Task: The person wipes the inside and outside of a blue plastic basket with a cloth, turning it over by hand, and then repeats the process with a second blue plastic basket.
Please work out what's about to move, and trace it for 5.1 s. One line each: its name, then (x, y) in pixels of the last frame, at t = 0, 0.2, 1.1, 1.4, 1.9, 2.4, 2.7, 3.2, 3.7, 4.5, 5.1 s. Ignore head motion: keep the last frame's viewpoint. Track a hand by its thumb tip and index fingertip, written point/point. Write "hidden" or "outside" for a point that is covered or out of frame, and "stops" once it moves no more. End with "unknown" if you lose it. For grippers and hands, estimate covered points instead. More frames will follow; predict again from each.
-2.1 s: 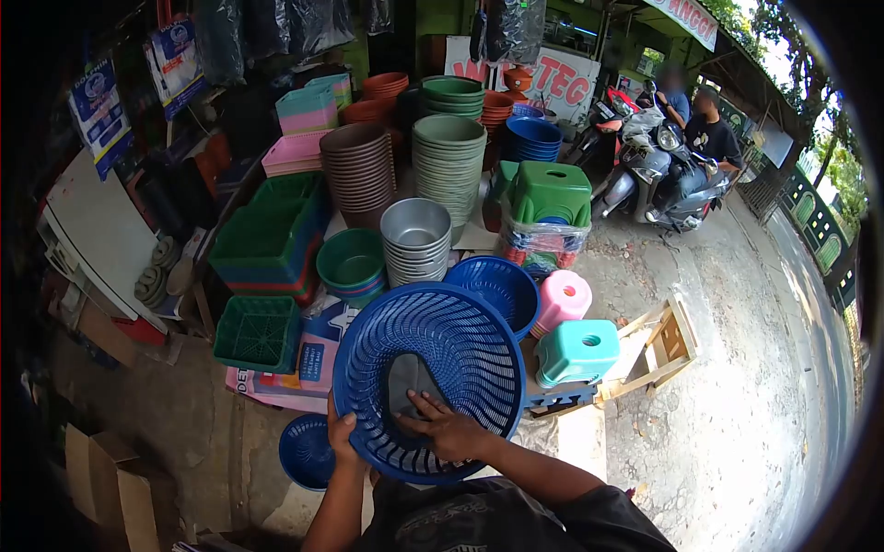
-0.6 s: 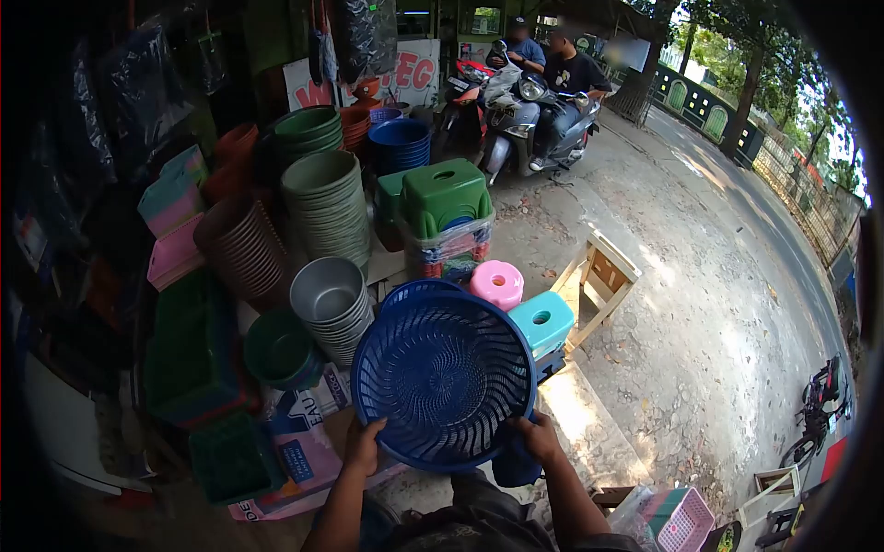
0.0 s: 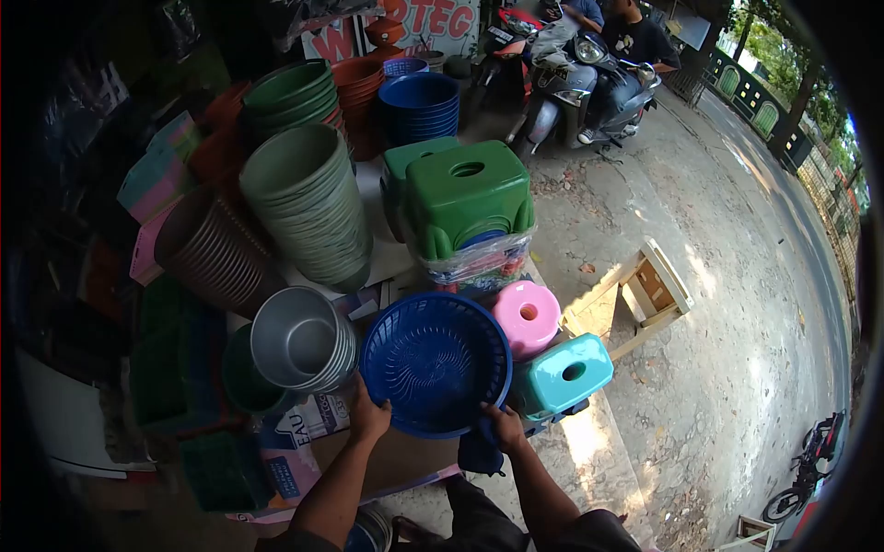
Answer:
blue plastic basket: (362, 535) (362, 535) (362, 535) (359, 530) (323, 551) outside outside outside outside outside outside
blue and gray cloth: (481, 450) (489, 445) (383, 523) outside outside outside outside outside outside outside outside
left hand: (386, 404)/(353, 372) (389, 398)/(357, 369) outside outside outside outside outside outside outside outside outside
right hand: (485, 406)/(481, 407) (482, 401)/(491, 407) (370, 534)/(375, 514) outside outside outside unknown

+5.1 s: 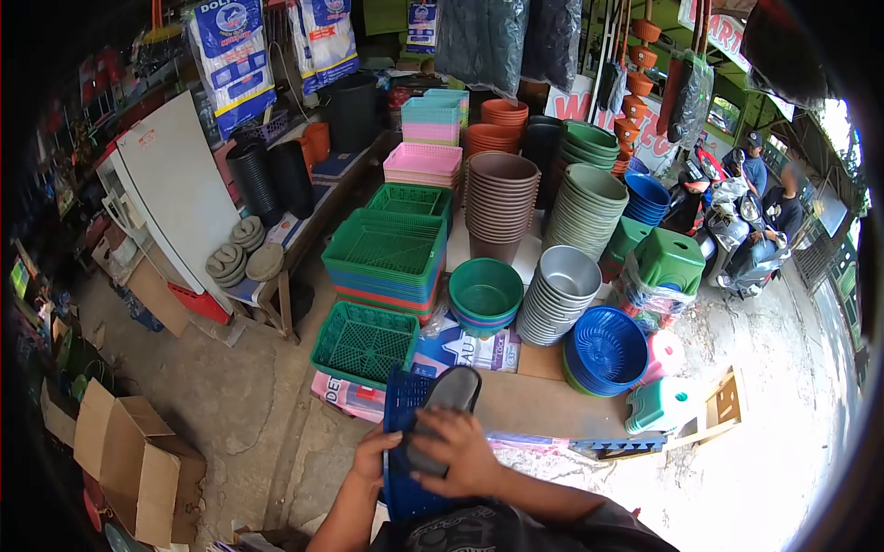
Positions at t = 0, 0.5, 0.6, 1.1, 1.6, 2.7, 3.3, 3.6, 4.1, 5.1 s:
blue plastic basket: (418, 442) (407, 440) (405, 428) (412, 439) (419, 456) (403, 439) (413, 423) (410, 432) (413, 425) (418, 439)
blue and gray cloth: (442, 414) (435, 444) (446, 411) (443, 426) (447, 441) (436, 402) (443, 408) (432, 433) (452, 400) (441, 425)
left hand: (403, 441)/(418, 412) (398, 459)/(404, 418) (407, 469)/(410, 423) (408, 453)/(419, 422) (402, 459)/(415, 420) (375, 432)/(411, 421) (374, 437)/(414, 426) (375, 439)/(413, 424) (375, 445)/(416, 427) (378, 444)/(418, 434)
right hand: (425, 462)/(420, 431) (433, 462)/(423, 428) (446, 435)/(446, 400) (436, 453)/(436, 418) (425, 478)/(418, 445) (425, 440)/(425, 403) (423, 449)/(416, 421) (422, 468)/(415, 439) (436, 432)/(441, 397) (428, 471)/(417, 439)

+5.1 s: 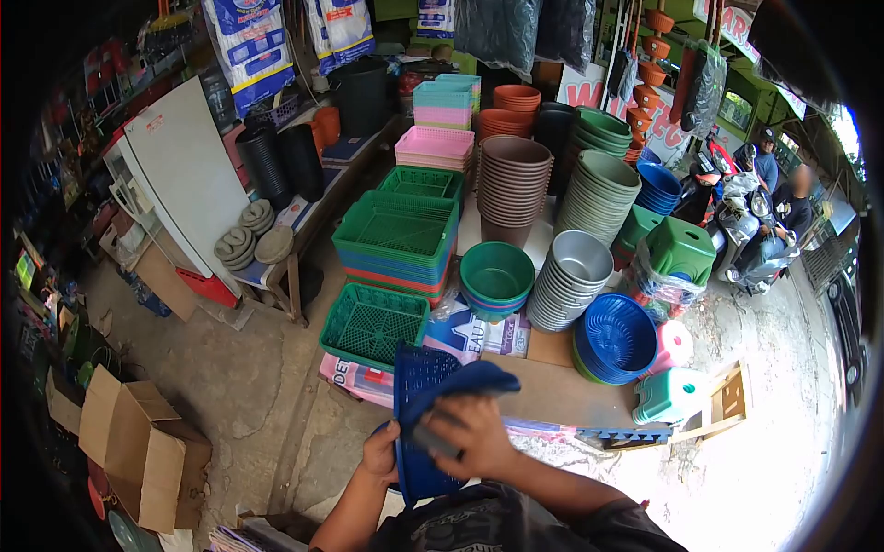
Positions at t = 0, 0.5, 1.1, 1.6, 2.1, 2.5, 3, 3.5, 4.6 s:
blue plastic basket: (428, 421) (440, 416) (428, 429) (393, 390) (443, 372) (451, 383) (442, 373) (439, 370) (398, 359)
blue and gray cloth: (453, 404) (472, 385) (455, 412) (480, 406) (464, 409) (480, 381) (524, 346) (479, 411) (452, 444)
left hand: (388, 424)/(428, 415) (400, 417)/(437, 403) (405, 418)/(433, 408) (405, 407)/(403, 396) (406, 404)/(393, 390) (395, 415)/(391, 399) (371, 406)/(388, 387) (356, 398)/(390, 381) (381, 447)/(380, 441)
right hand: (438, 453)/(428, 419) (454, 423)/(458, 388) (443, 453)/(438, 422) (494, 415)/(498, 394) (448, 432)/(449, 395) (448, 438)/(442, 397) (486, 386)/(499, 343) (450, 462)/(445, 427) (474, 459)/(450, 429)

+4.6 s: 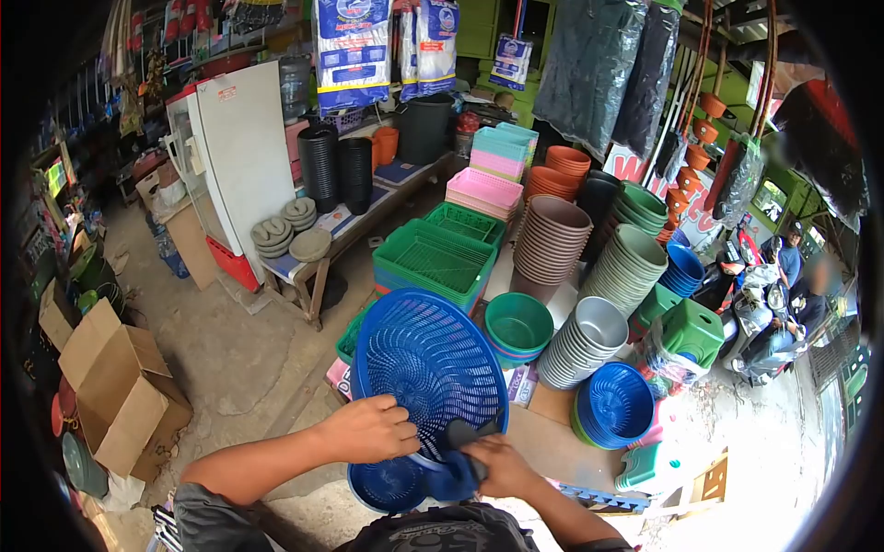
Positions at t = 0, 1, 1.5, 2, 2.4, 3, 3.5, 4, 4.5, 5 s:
blue plastic basket: (428, 375) (482, 412) (482, 430) (473, 422) (478, 402) (470, 408) (474, 408) (489, 430) (486, 425) (480, 408)
blue and gray cloth: (456, 464) (472, 414) (437, 412) (500, 375) (491, 418) (415, 454) (413, 442) (437, 398) (468, 393) (440, 429)
left hand: (395, 450)/(396, 443) (410, 422)/(413, 386) (423, 437)/(418, 392) (430, 411)/(428, 364) (420, 400)/(421, 350) (402, 418)/(406, 361) (394, 422)/(404, 380) (401, 432)/(413, 393) (403, 430)/(415, 389) (404, 425)/(407, 379)
right hand: (472, 481)/(458, 449) (477, 429)/(485, 406) (431, 436)/(449, 400) (498, 418)/(497, 397) (471, 454)/(481, 444) (421, 473)/(419, 476) (418, 458)/(418, 429) (436, 406)/(443, 388) (446, 425)/(455, 403) (452, 446)/(453, 429)

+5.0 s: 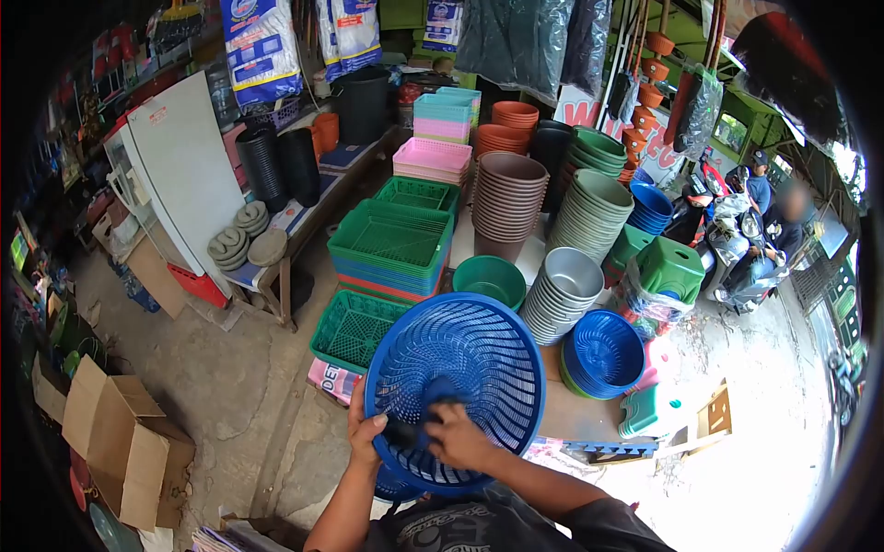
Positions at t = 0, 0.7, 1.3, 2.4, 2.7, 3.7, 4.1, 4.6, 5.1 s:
blue plastic basket: (454, 392) (457, 394) (398, 395) (617, 347) (611, 347) stops
blue plastic basket: (394, 484) (394, 484) (394, 484) (394, 484) (394, 484) (394, 484) (392, 464) (387, 454) (443, 413)
blue and gray cloth: (423, 417) (429, 424) (537, 452) (625, 401) (617, 409) (432, 461) (446, 484) (433, 438) (437, 350)
left hand: (380, 423)/(375, 372) (395, 429)/(380, 380) (343, 415)/(353, 399) (592, 358)/(587, 354) (583, 367)/(572, 361) (415, 511)/(409, 512) (417, 503)/(417, 503) (360, 449)/(361, 450) (416, 420)/(429, 420)
right hand: (438, 431)/(436, 413) (436, 443)/(443, 420) (540, 438)/(532, 445) (626, 387)/(626, 386) (611, 406)/(612, 392) (425, 462)/(435, 460) (437, 488)/(448, 482) (432, 444)/(437, 430) (436, 383)/(432, 365)

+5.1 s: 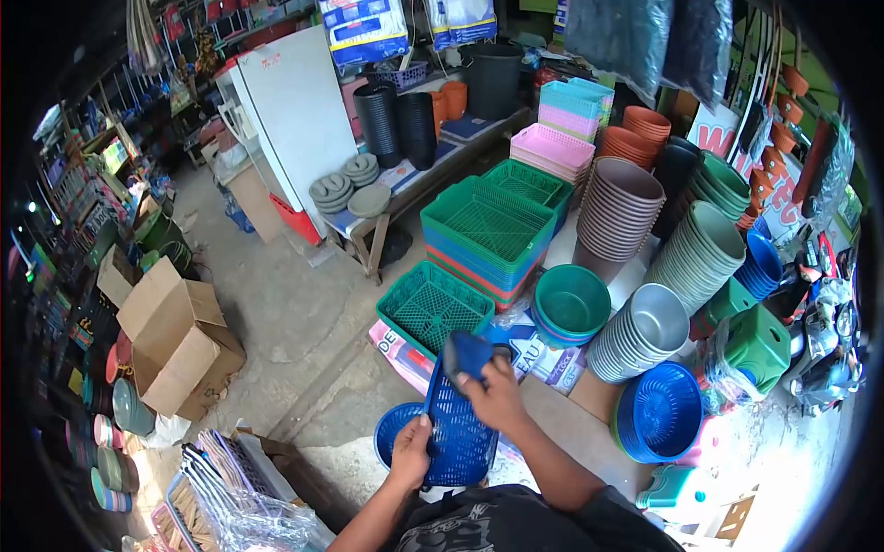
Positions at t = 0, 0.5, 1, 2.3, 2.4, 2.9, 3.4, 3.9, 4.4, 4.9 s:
blue plastic basket: (459, 421) (434, 391) (418, 417) (399, 419) (393, 430) (403, 404) (406, 420) (408, 418) (394, 418) (410, 421)
blue and gray cloth: (471, 359) (454, 418) (443, 408) (459, 405) (422, 399) (418, 441) (412, 402) (424, 382) (418, 435) (406, 400)
left hand: (423, 419)/(438, 423) (398, 426)/(412, 411) (409, 437)/(414, 409) (375, 441)/(405, 407) (369, 433)/(400, 402) (377, 412)/(406, 400) (375, 427)/(402, 410) (381, 420)/(408, 405) (370, 414)/(400, 398) (380, 429)/(402, 407)
right hand: (455, 391)/(461, 371) (432, 460)/(451, 449) (436, 433)/(438, 416) (430, 411)/(435, 383) (422, 426)/(427, 399) (396, 468)/(395, 432) (412, 430)/(414, 391) (417, 421)/(420, 386) (401, 458)/(394, 421) (410, 431)/(406, 398)

